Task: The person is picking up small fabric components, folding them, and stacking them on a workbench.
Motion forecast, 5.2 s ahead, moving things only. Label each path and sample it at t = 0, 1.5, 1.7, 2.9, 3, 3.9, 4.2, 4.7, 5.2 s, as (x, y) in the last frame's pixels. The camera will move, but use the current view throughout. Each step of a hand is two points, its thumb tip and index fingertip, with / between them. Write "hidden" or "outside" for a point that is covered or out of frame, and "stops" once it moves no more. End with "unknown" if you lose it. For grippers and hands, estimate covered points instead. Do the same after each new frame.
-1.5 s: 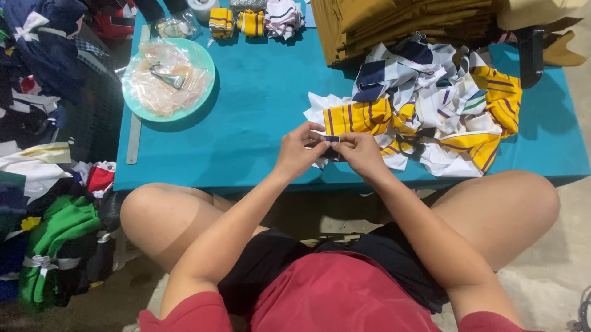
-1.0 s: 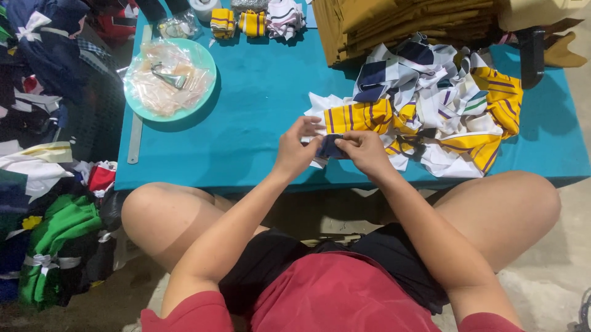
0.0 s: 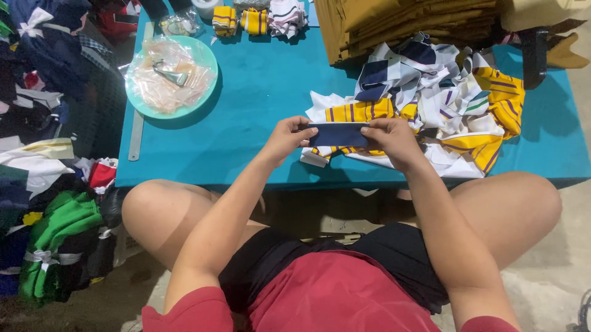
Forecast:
folded navy fabric strip: (339, 135) (331, 150) (334, 146) (241, 50) (224, 38) (223, 44) stops
left hand: (317, 131)/(317, 127) (332, 138)/(331, 137) (326, 132)/(329, 130) (243, 129)/(239, 121) (243, 129)/(239, 118) (240, 138)/(238, 125) (239, 138)/(235, 128) (239, 140)/(240, 124) (336, 116)/(336, 117)
right hand: (363, 130)/(358, 127) (331, 139)/(330, 141) (330, 141)/(334, 139) (238, 44)/(241, 44) (228, 33)/(230, 38) (228, 37)/(230, 40) (226, 36)/(238, 39) (327, 99)/(330, 71) (397, 127)/(393, 113)

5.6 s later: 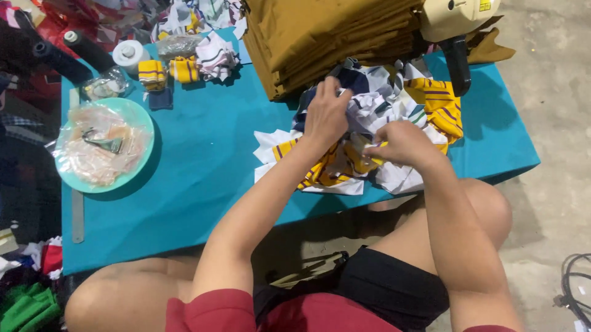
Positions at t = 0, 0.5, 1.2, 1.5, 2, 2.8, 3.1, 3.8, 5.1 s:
long navy and white fabric strip: (355, 82) (376, 92) (408, 89) (411, 87) (296, 148) (296, 144) (276, 166) (317, 196) (293, 128)
left hand: (342, 106)/(345, 100) (354, 105)/(364, 99) (361, 105)/(386, 60) (383, 102)/(387, 104) (241, 147)/(247, 152) (264, 180)/(271, 164) (328, 159)/(332, 140) (283, 182)/(284, 172) (267, 117)/(267, 106)
right hand: (366, 151)/(377, 151) (369, 115)/(381, 75) (429, 79)/(429, 90) (443, 67)/(442, 72) (355, 175)/(342, 145) (346, 135)/(339, 126) (326, 141)/(330, 149) (315, 219)/(329, 227) (311, 199)/(303, 189)

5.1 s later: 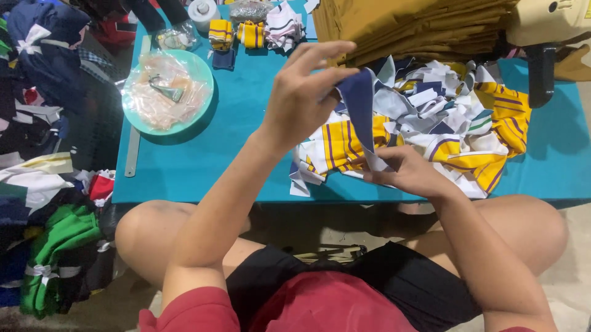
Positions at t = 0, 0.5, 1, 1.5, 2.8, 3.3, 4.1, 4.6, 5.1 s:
long navy and white fabric strip: (359, 103) (388, 86) (418, 89) (411, 80) (289, 136) (307, 162) (282, 162) (278, 163) (267, 166)
left hand: (347, 83)/(352, 70) (377, 62)/(392, 52) (431, 67)/(437, 56) (430, 55)/(430, 42) (209, 103)/(228, 95) (256, 169)/(253, 126) (339, 177)/(332, 165) (329, 163)/(329, 162) (314, 155)/(317, 151)
right hand: (363, 177)/(354, 166) (368, 173)/(364, 170) (366, 154)/(367, 148) (363, 150)/(357, 142) (364, 174)/(362, 171) (355, 171)/(351, 165) (336, 168)/(331, 158) (334, 163)/(330, 161) (330, 173)/(332, 159)

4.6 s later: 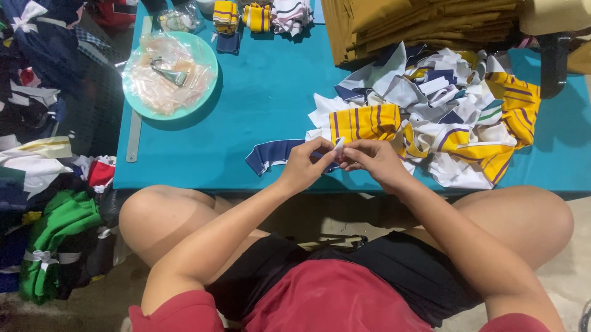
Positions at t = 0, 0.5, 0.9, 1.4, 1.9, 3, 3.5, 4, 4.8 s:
long navy and white fabric strip: (285, 150) (274, 153) (272, 153) (281, 150) (285, 151) (281, 152) (325, 161) (331, 143) (338, 141)
left hand: (338, 152)/(337, 151) (321, 143)/(324, 139) (323, 142)/(325, 138) (337, 149)/(336, 141) (330, 152)/(340, 139) (339, 155)/(340, 138) (312, 148)/(314, 130) (260, 157)/(250, 152) (259, 149)/(261, 150)
right hand: (343, 151)/(338, 149) (338, 161)/(340, 148) (341, 159)/(339, 153) (341, 152)/(337, 145) (333, 148)/(337, 145) (334, 161)/(336, 144) (373, 143)/(369, 135) (404, 116)/(406, 109) (419, 113)/(421, 107)

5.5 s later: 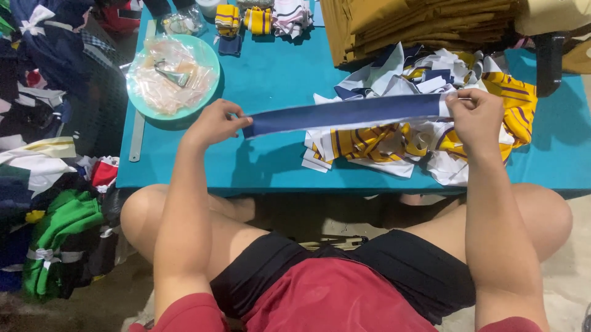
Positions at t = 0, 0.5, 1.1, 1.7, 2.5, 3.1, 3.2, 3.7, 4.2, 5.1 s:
long navy and white fabric strip: (344, 113) (340, 104) (335, 102) (307, 129) (314, 136) (296, 136) (297, 137) (312, 138) (271, 137) (310, 145)
left hand: (253, 118)/(241, 129) (243, 104)/(239, 90) (239, 95)/(238, 97) (241, 96)/(242, 98) (265, 126)/(255, 130) (219, 115)/(216, 113) (232, 110)/(224, 102) (307, 137)/(309, 133) (323, 139)/(326, 137) (311, 124)/(303, 118)
right hand: (449, 97)/(448, 98) (445, 96)/(445, 98) (441, 99)/(440, 101) (373, 113)/(375, 111) (362, 124)/(363, 123) (368, 128)/(368, 123) (367, 129)/(368, 125) (361, 131)/(361, 125) (333, 143)/(331, 138) (346, 142)/(345, 133)

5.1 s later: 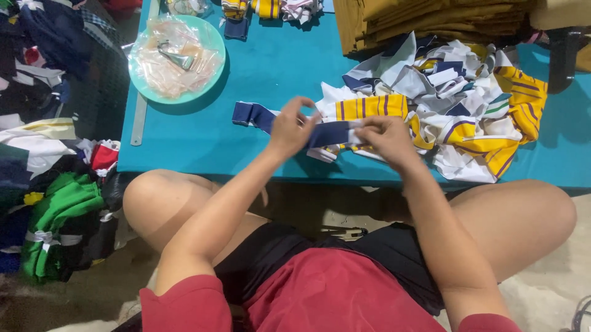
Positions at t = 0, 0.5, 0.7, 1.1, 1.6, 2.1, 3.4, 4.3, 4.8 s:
long navy and white fabric strip: (319, 135) (327, 120) (325, 119) (322, 120) (338, 116) (342, 112) (324, 131) (336, 131) (336, 133)
left hand: (320, 113)/(312, 107) (258, 117)/(244, 109) (236, 107)/(235, 103) (247, 111)/(246, 109) (253, 92)/(245, 99) (257, 106)/(249, 105) (306, 99)/(301, 100) (340, 133)/(338, 125) (336, 120)/(344, 125)
right hand: (356, 132)/(355, 124) (397, 120)/(396, 116) (405, 120)/(405, 113) (397, 122)/(399, 114) (417, 112)/(420, 107) (439, 101)/(433, 98) (358, 123)/(357, 117) (346, 132)/(345, 127) (341, 133)/(341, 127)

